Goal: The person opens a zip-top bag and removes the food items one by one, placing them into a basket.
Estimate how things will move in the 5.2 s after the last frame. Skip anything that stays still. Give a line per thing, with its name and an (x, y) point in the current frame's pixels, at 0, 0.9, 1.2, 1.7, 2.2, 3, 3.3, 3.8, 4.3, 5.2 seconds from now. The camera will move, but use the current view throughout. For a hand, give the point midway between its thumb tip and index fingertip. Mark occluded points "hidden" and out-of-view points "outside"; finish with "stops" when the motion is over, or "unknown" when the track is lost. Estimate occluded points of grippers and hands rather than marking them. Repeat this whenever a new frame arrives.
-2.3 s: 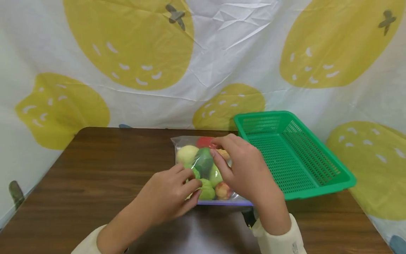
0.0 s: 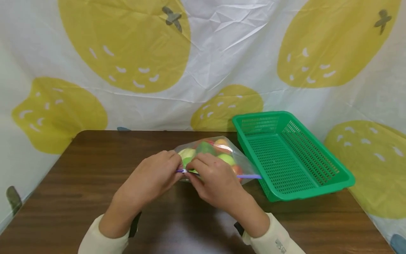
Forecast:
clear zip-top bag with purple zipper: (211, 157) (204, 157) (201, 159) (193, 160) (184, 159) (176, 155) (176, 155) (183, 162) (185, 167) (186, 163)
light green ridged chayote: (199, 192) (199, 192) (199, 192) (199, 192) (199, 192) (199, 192) (199, 192) (199, 192) (199, 192) (172, 173)
left hand: (178, 170) (170, 172) (167, 169) (158, 165) (148, 162) (131, 158) (131, 159) (149, 172) (150, 184) (155, 168)
right hand: (185, 170) (186, 167) (189, 165) (195, 160) (206, 154) (224, 143) (225, 143) (224, 147) (223, 152) (177, 171)

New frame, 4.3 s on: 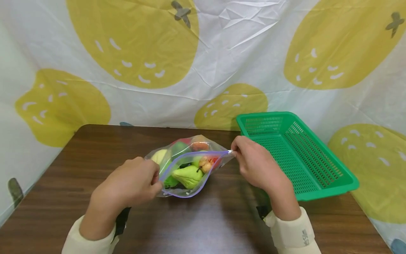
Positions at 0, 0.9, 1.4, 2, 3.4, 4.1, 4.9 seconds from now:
light green ridged chayote: (188, 176) (179, 171) (181, 176) (181, 175) (188, 173) (202, 160) (232, 137)
left hand: (155, 181) (160, 165) (163, 167) (160, 168) (157, 166) (154, 167) (154, 168)
right hand: (227, 151) (181, 169) (183, 171) (186, 174) (189, 172) (199, 158) (230, 139)

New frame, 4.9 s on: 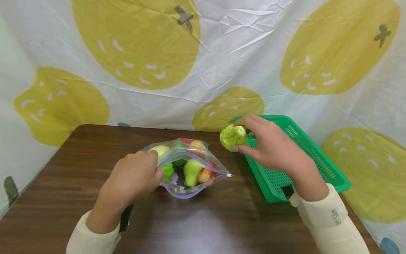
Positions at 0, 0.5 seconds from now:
light green ridged chayote: (233, 138) (240, 128)
right hand: (229, 139) (236, 130)

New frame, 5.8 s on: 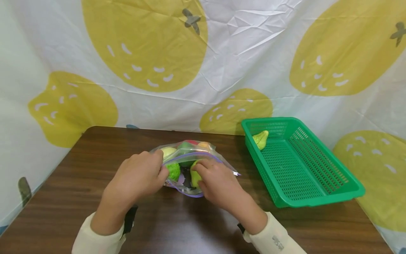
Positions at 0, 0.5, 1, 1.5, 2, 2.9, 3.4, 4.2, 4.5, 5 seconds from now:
red-orange wax apple: hidden hidden hidden (206, 182) (203, 181) (201, 177) (204, 173) (223, 152) (233, 141) (256, 118)
right hand: (195, 171) (201, 171) (205, 174) (204, 176) (201, 175) (199, 174) (199, 170) (219, 153) (228, 143) (253, 122)

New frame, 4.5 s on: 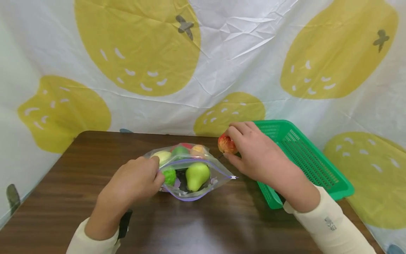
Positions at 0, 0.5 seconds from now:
red-orange wax apple: (227, 144) (249, 121)
right hand: (222, 146) (246, 125)

